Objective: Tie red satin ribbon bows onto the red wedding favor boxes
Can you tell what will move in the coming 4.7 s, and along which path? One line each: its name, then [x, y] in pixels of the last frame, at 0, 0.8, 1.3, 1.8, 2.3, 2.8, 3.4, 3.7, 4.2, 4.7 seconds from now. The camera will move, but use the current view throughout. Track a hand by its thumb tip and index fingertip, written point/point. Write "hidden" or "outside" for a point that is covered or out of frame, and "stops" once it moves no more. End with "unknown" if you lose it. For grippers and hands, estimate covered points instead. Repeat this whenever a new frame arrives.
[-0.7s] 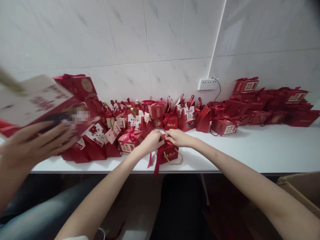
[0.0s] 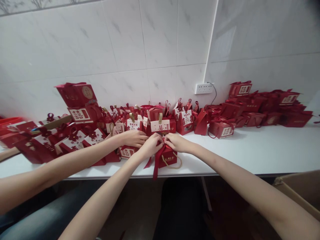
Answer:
left hand: [163, 143]/[163, 145] [161, 144]/[161, 145] [161, 142]/[160, 144] [164, 141]/[165, 141] [160, 130]/[159, 134] [159, 124]/[157, 122] [158, 123]/[158, 119] [156, 119]/[158, 113] [155, 114]/[154, 104] [152, 112]/[152, 104]
right hand: [165, 142]/[165, 145] [169, 144]/[167, 146] [169, 145]/[172, 145] [165, 136]/[172, 142] [165, 139]/[174, 143] [169, 131]/[171, 135] [168, 127]/[167, 127] [165, 123]/[164, 120] [162, 120]/[164, 118] [168, 113]/[168, 109]

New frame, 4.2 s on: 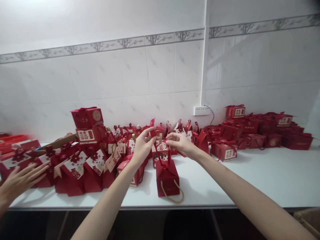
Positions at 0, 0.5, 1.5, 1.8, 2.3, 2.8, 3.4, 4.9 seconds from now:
left hand: [157, 137]/[157, 128] [155, 135]/[155, 127] [166, 129]/[166, 133] [160, 127]/[159, 130] [164, 134]/[166, 135] [164, 133]/[167, 134] [155, 134]/[154, 134] [130, 174]/[128, 173]
right hand: [164, 143]/[166, 140] [169, 137]/[170, 133] [165, 124]/[166, 126] [165, 137]/[163, 137] [162, 146]/[164, 141] [163, 140]/[165, 138] [175, 133]/[176, 134] [211, 170]/[216, 165]

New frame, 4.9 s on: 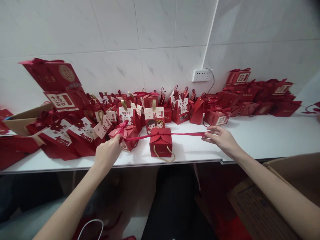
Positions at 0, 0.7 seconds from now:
left hand: [122, 141]/[119, 140] [133, 149]/[131, 145]
right hand: [203, 134]/[208, 130] [197, 136]/[198, 138]

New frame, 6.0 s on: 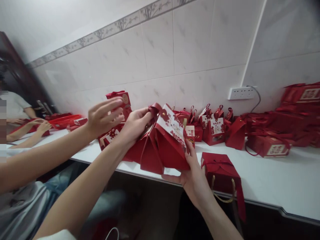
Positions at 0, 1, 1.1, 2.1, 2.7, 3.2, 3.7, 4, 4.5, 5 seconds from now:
square red favor box with satin ribbon and gold rope handles: [220, 175] [220, 175] [220, 175] [220, 175] [220, 175] [220, 175] [222, 176] [221, 175] [210, 167] [211, 168]
bunch of red tapered favor boxes with white flaps: [162, 141] [227, 134] [228, 135] [222, 139] [251, 139] [305, 144] outside stops
red tapered favor box with white floral flap: hidden hidden hidden hidden hidden hidden [281, 132] [281, 132] [281, 132] [259, 139]
cartoon couple favor box with gold loop: [189, 135] [189, 135] [189, 135] [189, 135] [189, 135] [189, 135] [189, 135] [183, 133] [247, 148] [318, 146]
left hand: [157, 107]/[160, 110] [218, 114]/[218, 115] [213, 117]/[213, 119] [211, 147]/[211, 133] [223, 150]/[219, 140] [252, 152]/[249, 150] [217, 192]/[212, 158] [211, 184]/[208, 165] [200, 171]/[197, 165] [206, 174]/[197, 154]
right hand: [184, 150]/[187, 137] [236, 146]/[238, 139] [232, 149]/[234, 142] [224, 152]/[236, 142] [264, 160]/[279, 152] [256, 153]/[309, 150] [278, 145]/[312, 135] [192, 134]/[193, 123] [262, 153]/[261, 147] outside

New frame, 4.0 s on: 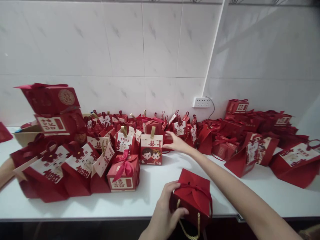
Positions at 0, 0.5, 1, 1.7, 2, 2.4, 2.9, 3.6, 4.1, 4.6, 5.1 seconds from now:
square red favor box with satin ribbon and gold rope handles: [193, 197] [181, 190] [182, 189] [184, 189] [184, 192] [185, 195] [184, 196] [182, 192] [184, 200] [183, 192] [182, 187]
red tapered favor box with white floral flap: [244, 159] [244, 159] [225, 159] [208, 159] [251, 167] [229, 176] [229, 176] [229, 176] [229, 176] hidden hidden
cartoon couple favor box with gold loop: [151, 149] [214, 161] [259, 155] [259, 157] [259, 157] hidden hidden hidden hidden hidden hidden
red favor box with white panel and gold loop: [125, 142] [125, 142] [125, 142] [125, 142] [125, 142] [125, 142] [132, 134] [243, 168] [261, 164] [282, 159] [282, 159]
cartoon couple favor box with cream flap: [102, 167] [102, 167] [102, 167] [102, 167] [102, 167] [102, 167] [102, 167] [97, 176] [93, 183] [182, 114] [231, 168]
left hand: [183, 210]/[180, 186] [171, 197]/[168, 188] [178, 199]/[168, 171] [176, 203]/[171, 172] [179, 208]/[172, 173] [183, 213]/[172, 174] [180, 210]/[172, 174] [177, 203]/[173, 174] [183, 218]/[173, 180] [177, 204]/[172, 174] [176, 194]/[172, 173]
right hand: [163, 146]/[164, 132] [223, 162]/[221, 156] [260, 153]/[282, 151] [228, 156]/[220, 150] [272, 167]/[265, 158] [173, 146]/[173, 143] [146, 130]/[148, 131] [261, 165]/[276, 163] [98, 162]/[90, 164] [193, 102]/[198, 95] [228, 154]/[230, 148]

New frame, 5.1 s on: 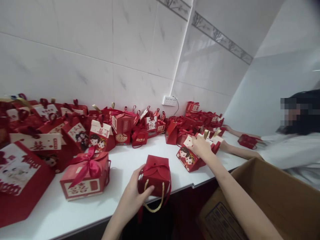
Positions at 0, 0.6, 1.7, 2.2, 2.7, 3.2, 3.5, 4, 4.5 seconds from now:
square red favor box with satin ribbon and gold rope handles: [155, 176] [153, 187] [157, 175] [160, 178] [161, 180] [161, 177] [162, 177] [164, 183] [165, 177]
cartoon couple favor box with cream flap: [190, 153] [207, 148] stops
cartoon couple favor box with red loop: [101, 137] [100, 138] [191, 149] [192, 145] stops
left hand: [150, 184]/[146, 165] [153, 193]/[148, 168] [150, 183]/[145, 166] [153, 187]/[147, 167] [147, 174]/[140, 185] [146, 168]/[140, 177] [147, 165]/[141, 175] [146, 175]/[141, 185] [150, 174]/[146, 184]
right hand: [189, 143]/[190, 138] [95, 134]/[98, 129] [190, 153]/[199, 146] [182, 164]/[182, 158] [172, 175]/[172, 179] [175, 175]/[178, 183] [174, 174]/[177, 181] [175, 175]/[179, 183] [169, 168]/[169, 176]

